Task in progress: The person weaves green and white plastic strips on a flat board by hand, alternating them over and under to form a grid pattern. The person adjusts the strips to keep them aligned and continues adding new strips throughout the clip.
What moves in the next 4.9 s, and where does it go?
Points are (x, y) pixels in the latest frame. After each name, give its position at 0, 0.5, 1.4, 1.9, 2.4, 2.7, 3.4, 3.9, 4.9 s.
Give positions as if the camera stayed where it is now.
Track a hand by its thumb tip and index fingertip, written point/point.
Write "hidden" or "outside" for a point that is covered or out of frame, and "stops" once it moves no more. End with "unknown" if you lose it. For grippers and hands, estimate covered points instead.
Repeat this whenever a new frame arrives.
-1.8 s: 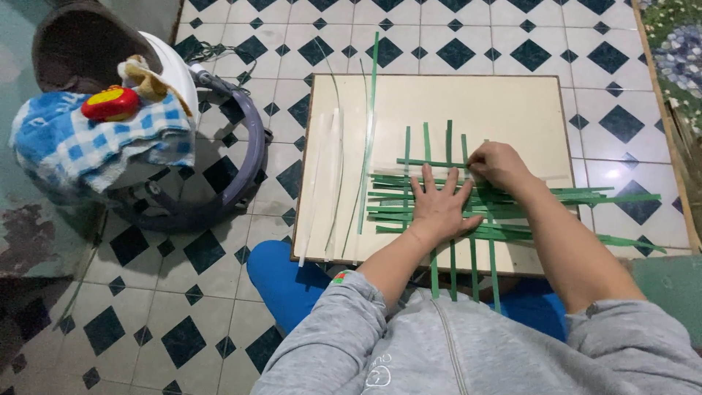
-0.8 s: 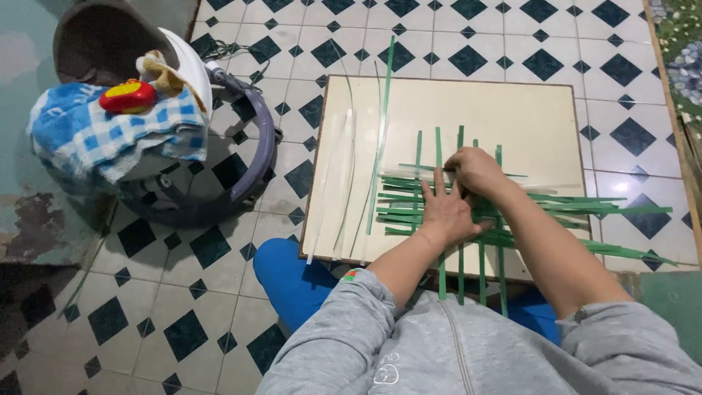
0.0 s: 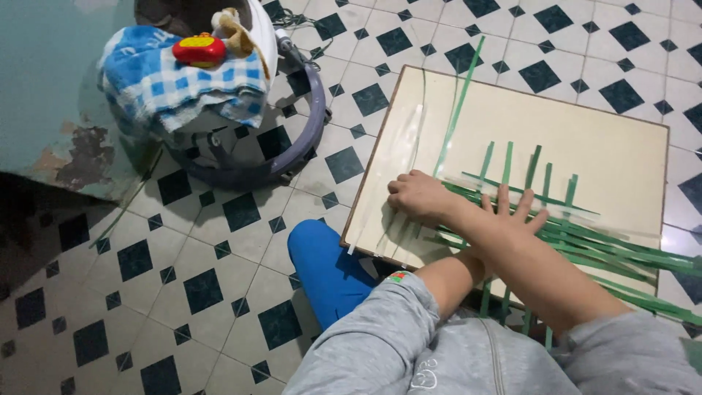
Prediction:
long green plastic strip: (419, 137) (417, 142) (605, 190) outside (688, 235) (685, 241) (674, 236) (666, 243) (670, 241)
left hand: (534, 259)/(547, 217) (535, 260)/(545, 216) (558, 256)/(547, 211) stops

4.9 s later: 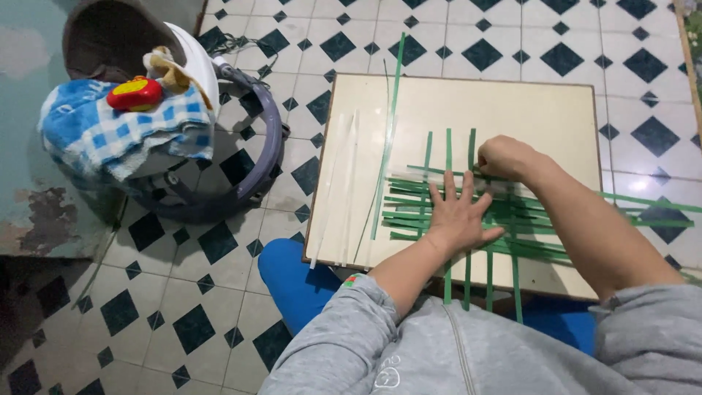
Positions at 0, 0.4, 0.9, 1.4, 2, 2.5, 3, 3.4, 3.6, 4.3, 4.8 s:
long green plastic strip: (607, 196) (604, 209) (597, 203) (598, 176) (602, 182) (591, 197) (591, 198) (583, 196) (581, 194) (573, 183) (586, 186)
right hand: (483, 171)/(484, 171) (483, 175)/(485, 174) (481, 173)/(489, 168) (456, 164)/(455, 163) (476, 171)/(476, 171) (481, 169)/(484, 166) (469, 159)/(473, 155) (462, 157)/(461, 158) (462, 158)/(462, 158) (494, 155)/(491, 147) (604, 186)/(603, 190)

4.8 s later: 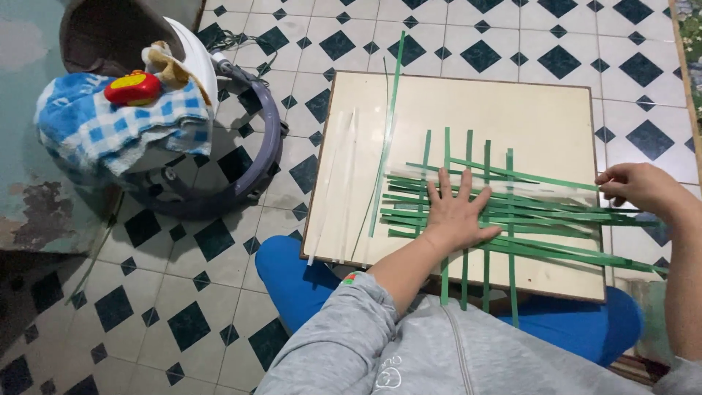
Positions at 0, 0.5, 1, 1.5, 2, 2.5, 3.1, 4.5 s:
long green plastic strip: (581, 185) (580, 169) (573, 177) (564, 170) (550, 172) (549, 171) (549, 165) (544, 175)
left hand: (502, 230)/(490, 188) (503, 232)/(491, 189) (503, 226)/(485, 181) (472, 219)/(451, 181) (475, 216)/(451, 180) (474, 215)/(450, 179) (470, 216)/(445, 180) (475, 214)/(449, 175)
right hand: (600, 186)/(598, 191) (574, 168)/(574, 174) (562, 174)/(565, 167) (436, 165)/(437, 156) (439, 156)/(430, 141) (433, 159)/(424, 145) (431, 165)/(424, 144) (508, 177)/(502, 170)

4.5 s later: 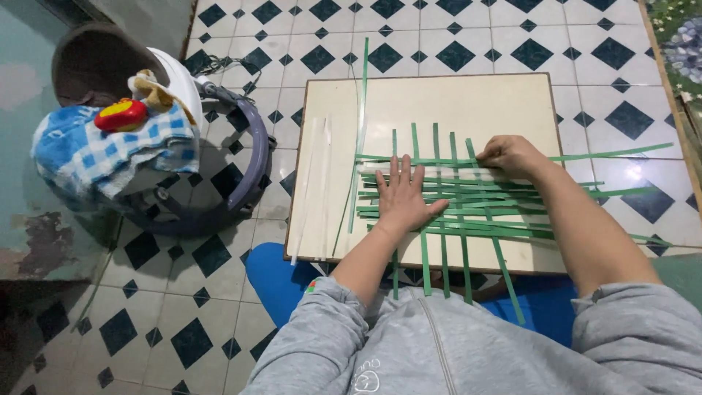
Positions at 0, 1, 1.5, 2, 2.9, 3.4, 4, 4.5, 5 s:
left hand: (449, 202)/(423, 169) (463, 208)/(444, 162) (461, 208)/(443, 161) (462, 203)/(444, 157) (395, 232)/(424, 169) (386, 240)/(422, 181) (389, 240)/(430, 185) (391, 240)/(428, 183) (445, 223)/(448, 169)
right hand: (482, 165)/(476, 160) (478, 251)/(483, 232) (484, 226)/(487, 206) (483, 216)/(488, 200) (500, 243)/(476, 172) (492, 247)/(465, 176) (486, 246)/(456, 174) (484, 247)/(446, 178) (497, 216)/(486, 173)

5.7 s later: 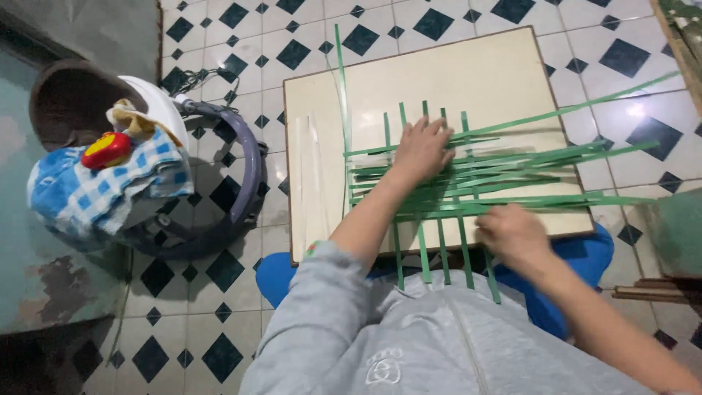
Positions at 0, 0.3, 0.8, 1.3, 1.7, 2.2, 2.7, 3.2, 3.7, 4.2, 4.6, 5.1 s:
left hand: (452, 153)/(450, 131) (457, 152)/(448, 124) (462, 161)/(451, 140) (461, 158)/(452, 138) (460, 159)/(451, 138) (461, 160)/(453, 138) (462, 160)/(453, 138) (458, 156)/(453, 137) (462, 181)/(452, 149) (463, 182)/(453, 149) (447, 155)/(446, 140) (435, 144)/(436, 131)
right hand: (478, 230)/(479, 221) (437, 220)/(437, 211) (436, 213)/(439, 212) (497, 209)/(493, 200) (473, 214)/(471, 207) (433, 210)/(430, 209) (439, 212)/(443, 214) (444, 207)/(447, 208) (473, 215)/(466, 208) (469, 211)/(462, 207) (435, 209)/(436, 208) (434, 195)/(429, 193)

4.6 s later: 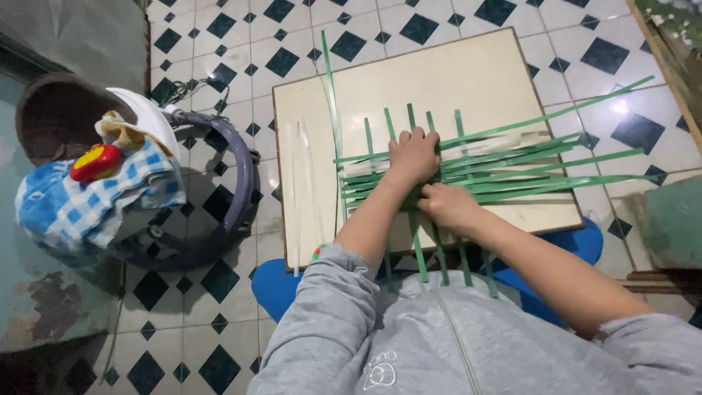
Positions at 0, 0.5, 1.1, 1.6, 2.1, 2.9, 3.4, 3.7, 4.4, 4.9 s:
woven mat of green and white strips: (445, 174) (445, 174) (432, 167) (451, 158) (458, 163) (465, 158) (462, 152) (466, 151) (467, 164) (482, 158)
long green plastic strip: (498, 129) (498, 129) (467, 127) (465, 121) (494, 108) (506, 102) (501, 95) (505, 92) (495, 102) (427, 107)
left hand: (437, 157)/(435, 143) (425, 146)/(425, 133) (314, 161)/(311, 145) (337, 189)/(334, 175) (388, 208)/(382, 163) (406, 218)/(402, 152) (411, 210)/(412, 145) (420, 207)/(417, 141) (413, 192)/(397, 153) (501, 253)/(477, 202)
right hand: (427, 211)/(429, 209) (426, 196)/(420, 195) (384, 213)/(384, 208) (427, 210)/(425, 194) (462, 196)/(456, 132) (488, 186)/(452, 134) (486, 186)/(453, 136) (484, 188)/(452, 136) (510, 173)/(517, 155) (487, 123)/(493, 109)

